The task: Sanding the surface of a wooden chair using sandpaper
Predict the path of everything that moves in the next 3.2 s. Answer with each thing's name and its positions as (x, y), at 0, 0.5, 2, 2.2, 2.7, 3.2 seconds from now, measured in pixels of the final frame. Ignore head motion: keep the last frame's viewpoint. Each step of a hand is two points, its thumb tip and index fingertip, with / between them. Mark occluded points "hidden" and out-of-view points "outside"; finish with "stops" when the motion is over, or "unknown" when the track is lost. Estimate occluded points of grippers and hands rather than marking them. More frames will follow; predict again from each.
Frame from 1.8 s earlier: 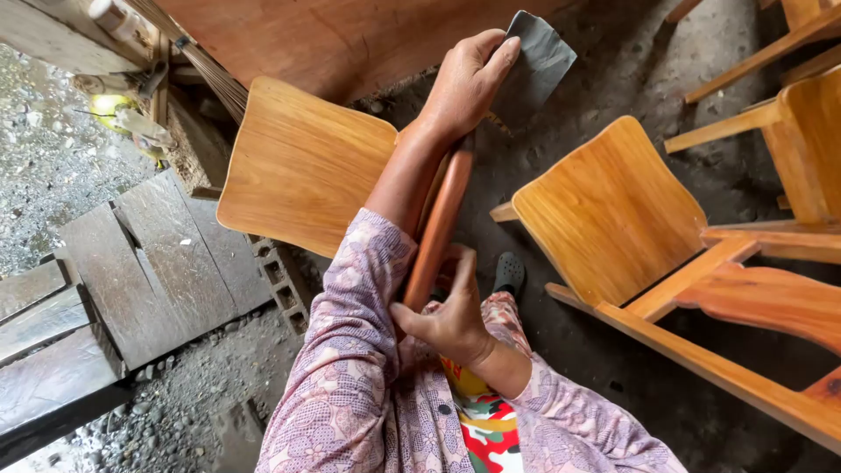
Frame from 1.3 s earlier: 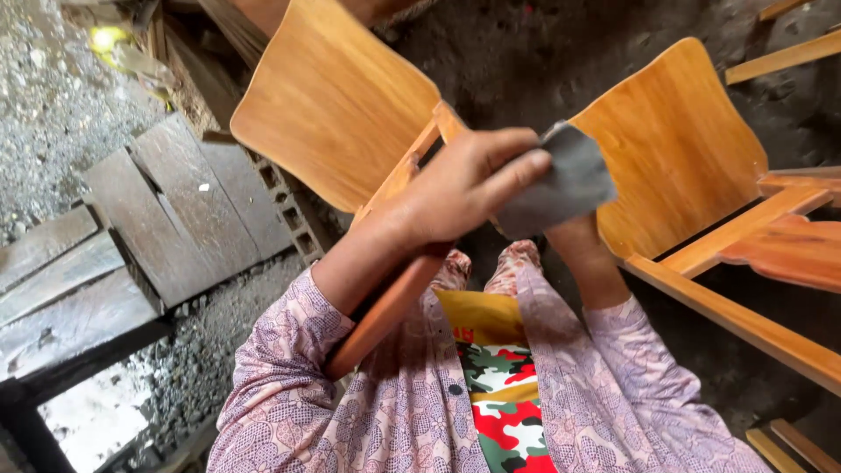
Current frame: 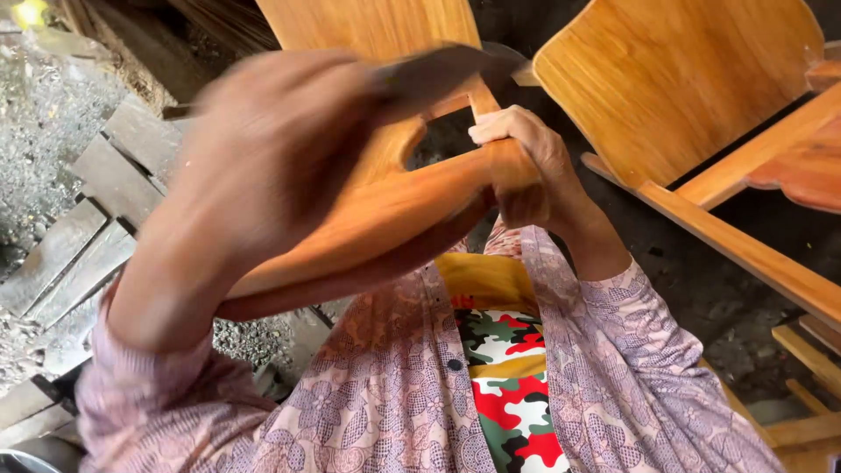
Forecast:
varnished wooden chair: (401, 125) (373, 103) outside outside (423, 8) (400, 70)
gray folded sandpaper: (434, 76) (146, 265) (102, 193) (104, 190) (82, 232) (65, 273)
left hand: (374, 110)/(367, 115) (133, 302)/(125, 281) (181, 204)/(105, 238) (175, 174)/(100, 228) (120, 265)/(78, 280) (55, 310)/(40, 307)
right hand: (481, 172)/(478, 144) (490, 142)/(484, 145) (612, 22)/(556, 21) outside (571, 71)/(543, 40) (468, 161)/(477, 123)

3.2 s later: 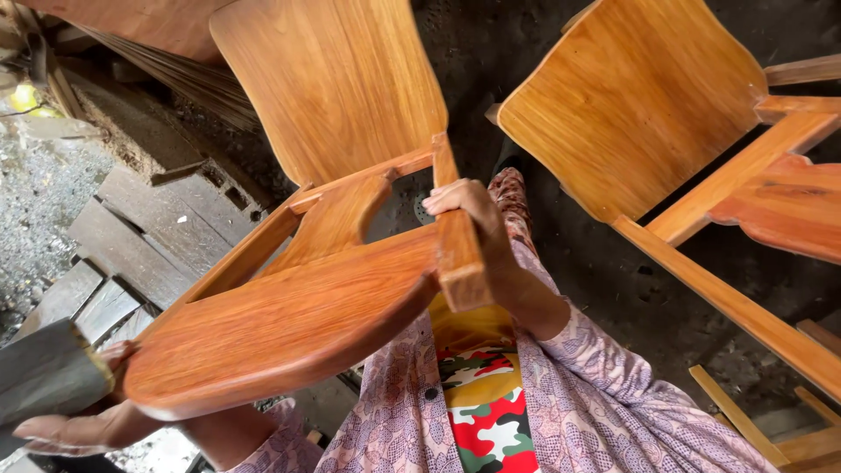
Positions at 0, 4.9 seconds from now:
varnished wooden chair: (361, 164) (336, 182)
gray folded sandpaper: (47, 381) (574, 225)
left hand: (36, 423)/(23, 417) (546, 182)/(558, 199)
right hand: (425, 256)/(434, 215) outside

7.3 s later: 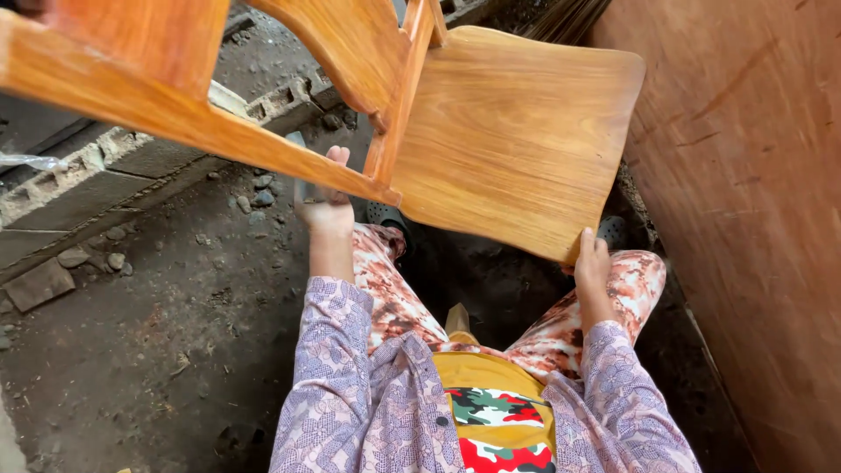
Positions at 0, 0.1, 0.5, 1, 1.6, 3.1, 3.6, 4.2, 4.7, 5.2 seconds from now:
varnished wooden chair: (434, 121) (433, 120) (437, 125) (456, 142) (474, 145) (459, 156) (459, 175) stops
gray folded sandpaper: (298, 177) (304, 139) (304, 144) (323, 161) hidden (358, 297) (486, 271) (605, 256) (485, 241) (576, 271)
left hand: (300, 168)/(319, 156) (324, 163)/(340, 160) (321, 173)/(333, 173) (334, 180)/(349, 177) (346, 170)/(355, 154) (344, 308)/(330, 299) (467, 263)/(475, 274) (462, 276)/(473, 266) (439, 270)/(449, 263) (449, 267)/(458, 261)
right hand: (588, 226)/(586, 238) (585, 219)/(584, 232) (580, 236)/(587, 246) (578, 269)/(580, 285) (604, 275)/(605, 286) (616, 264)/(615, 277) (548, 300)/(548, 271) (597, 262)/(602, 239) (467, 260)/(466, 240) (550, 281)/(555, 262)

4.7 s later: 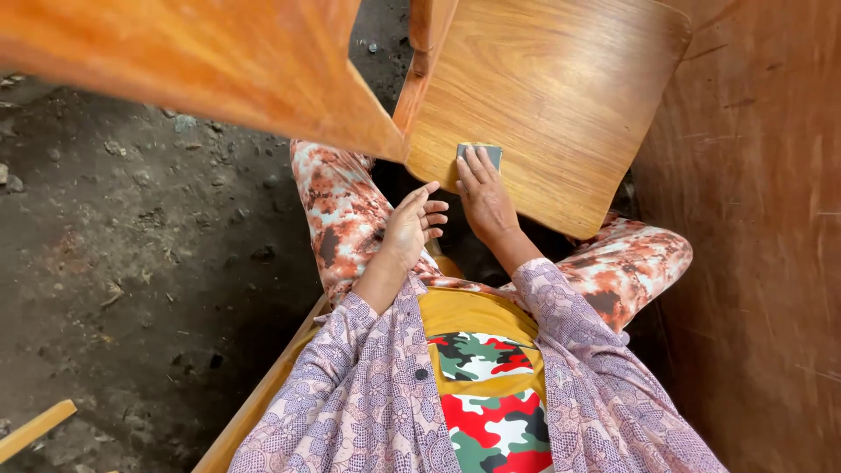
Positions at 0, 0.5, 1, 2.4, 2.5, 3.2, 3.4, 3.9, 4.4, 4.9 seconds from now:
varnished wooden chair: (453, 72) (453, 72) (453, 72) (453, 72) (453, 72) (453, 72) (453, 72) (453, 72) (453, 72) (492, 80)
gray folded sandpaper: (478, 160) (573, 196) (499, 182) (520, 195) (482, 189) (532, 203) (487, 193) (596, 228) (480, 184) (551, 210)
left hand: (426, 193)/(436, 185) (436, 189)/(444, 182) (419, 187)/(427, 180) (425, 185)/(433, 178) (422, 185)/(430, 179) (428, 184)/(436, 178) (424, 184)/(432, 177) (434, 184)/(441, 177) (395, 179)/(370, 164) (405, 107)/(308, 89)
right hand: (457, 181)/(457, 158) (545, 206)/(552, 186) (484, 208)/(476, 186) (497, 216)/(495, 196) (461, 215)/(457, 194) (508, 219)/(505, 204) (472, 218)/(467, 201) (573, 229)/(576, 217) (464, 213)/(462, 181) (539, 237)/(536, 206)

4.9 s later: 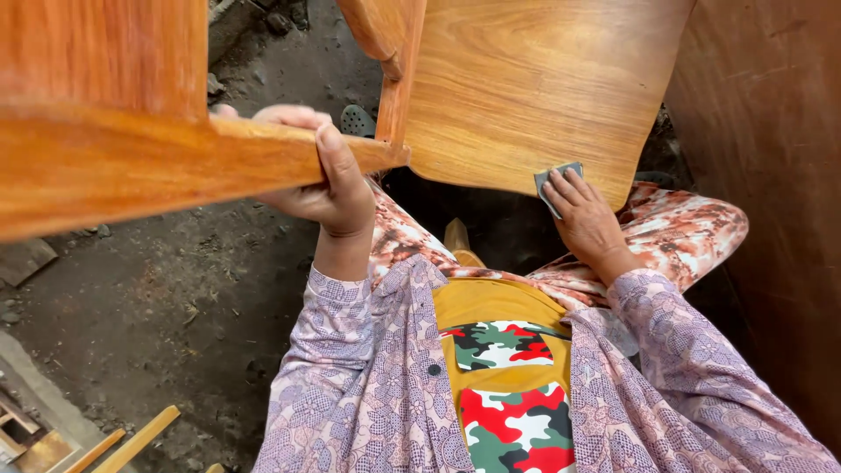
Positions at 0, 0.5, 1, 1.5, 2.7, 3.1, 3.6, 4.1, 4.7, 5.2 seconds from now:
varnished wooden chair: (440, 72) (441, 68) (437, 67) (429, 77) (423, 81) (435, 78) (424, 80) (435, 86) stops
gray folded sandpaper: (560, 185) (434, 157) (544, 193) (454, 159) (429, 155) (556, 187) (448, 149) (516, 168) (464, 152) (482, 160)
left hand: (335, 123)/(234, 127) (325, 137)/(234, 127) (330, 133)/(238, 119) (333, 136)/(235, 121) (329, 133)/(304, 132) (330, 130)/(289, 128) (332, 133)/(273, 120) (333, 130)/(288, 129) (327, 135)/(249, 117) (328, 131)/(288, 124)
right hand: (551, 215)/(542, 184) (443, 197)/(416, 165) (552, 230)/(524, 199) (463, 190)/(433, 162) (427, 191)/(410, 169) (553, 220)/(536, 197) (444, 187)/(427, 163) (512, 200)/(494, 179) (458, 184)/(445, 164) (484, 180)/(474, 165)

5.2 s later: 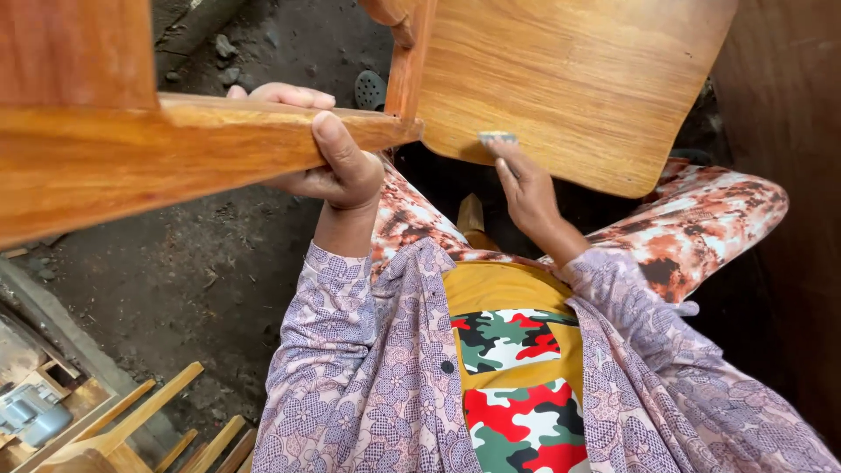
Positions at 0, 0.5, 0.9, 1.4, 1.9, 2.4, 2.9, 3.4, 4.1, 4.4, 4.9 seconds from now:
varnished wooden chair: (449, 55) (443, 52) (446, 54) (452, 56) (449, 49) (453, 43) (453, 49) (456, 42) (456, 25) stops
gray folded sandpaper: (497, 141) (397, 129) (410, 150) (405, 146) (535, 142) (444, 98) (642, 137) (474, 89) (690, 142) (539, 143) (537, 128)
left hand: (318, 120)/(277, 110) (316, 115)/(228, 90) (315, 113)/(225, 91) (317, 111)/(227, 89) (318, 114)/(232, 86) (319, 117)/(233, 90) (323, 114)/(228, 91) (317, 120)/(227, 94) (451, 205)/(414, 170) (530, 160)/(507, 117) (539, 123)/(541, 113)
right hand: (498, 162)/(488, 146) (400, 162)/(394, 128) (415, 144)/(407, 119) (409, 147)/(400, 116) (529, 179)/(516, 154) (450, 133)/(421, 108) (624, 166)/(620, 138) (477, 127)/(453, 99) (717, 141)/(722, 122) (568, 148)/(579, 145) (614, 144)/(625, 140)

